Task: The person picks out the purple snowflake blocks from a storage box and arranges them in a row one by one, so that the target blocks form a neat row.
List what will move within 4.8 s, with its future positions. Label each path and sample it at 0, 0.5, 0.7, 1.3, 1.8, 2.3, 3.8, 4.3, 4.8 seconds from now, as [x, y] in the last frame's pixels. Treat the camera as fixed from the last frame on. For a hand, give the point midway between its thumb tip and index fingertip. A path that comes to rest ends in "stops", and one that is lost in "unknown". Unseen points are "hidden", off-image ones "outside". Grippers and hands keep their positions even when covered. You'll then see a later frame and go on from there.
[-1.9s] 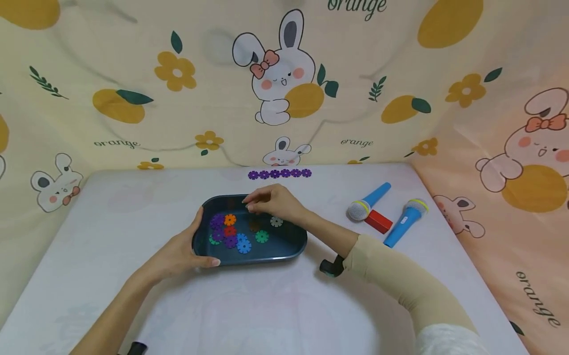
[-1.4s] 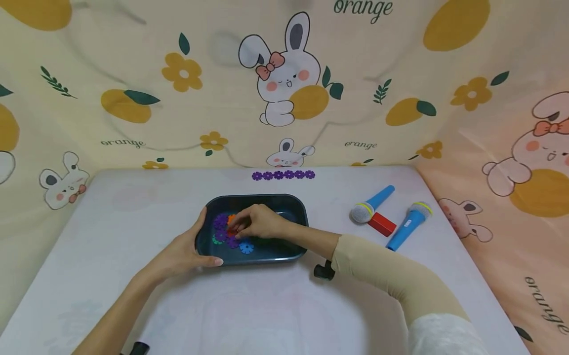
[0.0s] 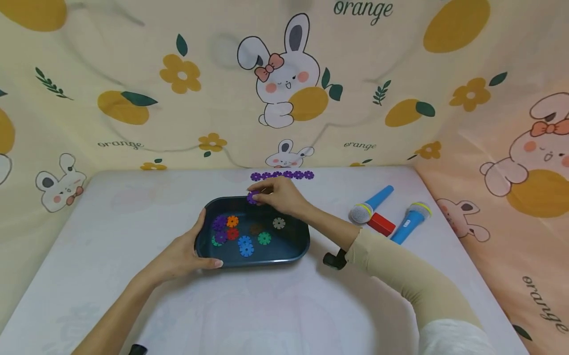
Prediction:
purple snowflake block: [252, 198] [288, 175] [301, 171] [320, 169] [320, 174] stops
purple snowflake block: [220, 237] [220, 237] [220, 237] [220, 237] [220, 237] [220, 237] [220, 237] [222, 234] [233, 213]
right hand: [256, 194] [293, 174] [306, 170] [327, 169] [326, 173] [326, 169] [228, 229] [224, 235] [235, 215]

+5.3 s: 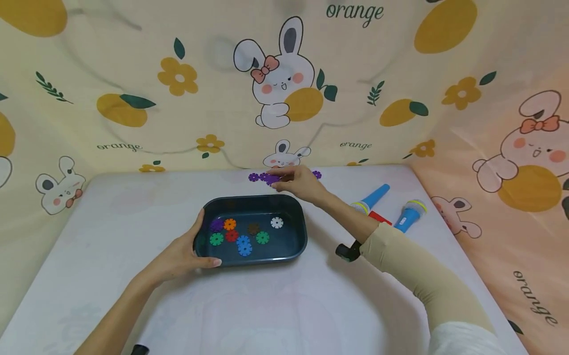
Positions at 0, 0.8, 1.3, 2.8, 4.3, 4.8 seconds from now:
purple snowflake block: [272, 179] [322, 166] [327, 173] stops
right hand: [275, 180] [327, 165] [334, 171] [281, 181] [219, 224] [226, 216]

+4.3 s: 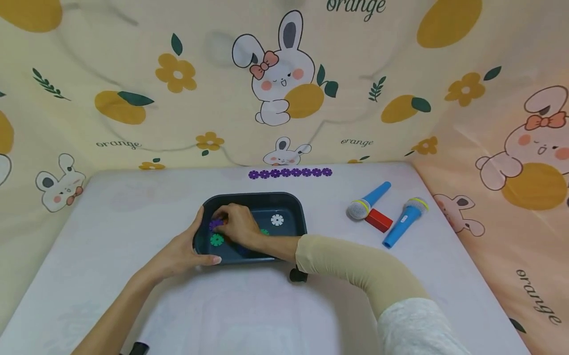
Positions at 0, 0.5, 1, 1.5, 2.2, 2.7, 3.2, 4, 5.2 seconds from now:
purple snowflake block: [215, 226] [221, 217] [252, 192] [298, 166] [337, 162] [339, 169] [338, 171] hidden [338, 172]
right hand: [218, 222] [226, 215] [255, 192] [302, 166] [342, 161] [345, 168] [344, 171] [328, 163] [232, 216]

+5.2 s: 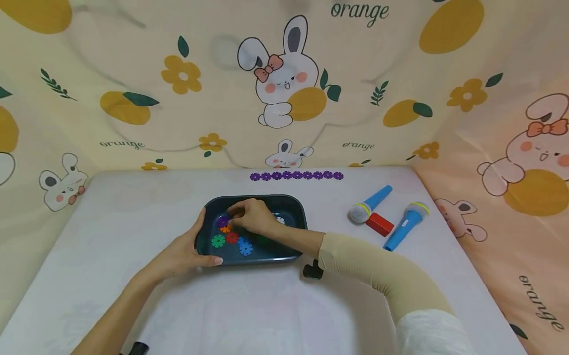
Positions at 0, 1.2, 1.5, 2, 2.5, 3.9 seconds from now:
purple snowflake block: [222, 222] [218, 225] [217, 225] [240, 200] [284, 173] [348, 170]
right hand: [234, 217] [225, 223] [223, 221] [245, 198] [290, 174] [355, 169]

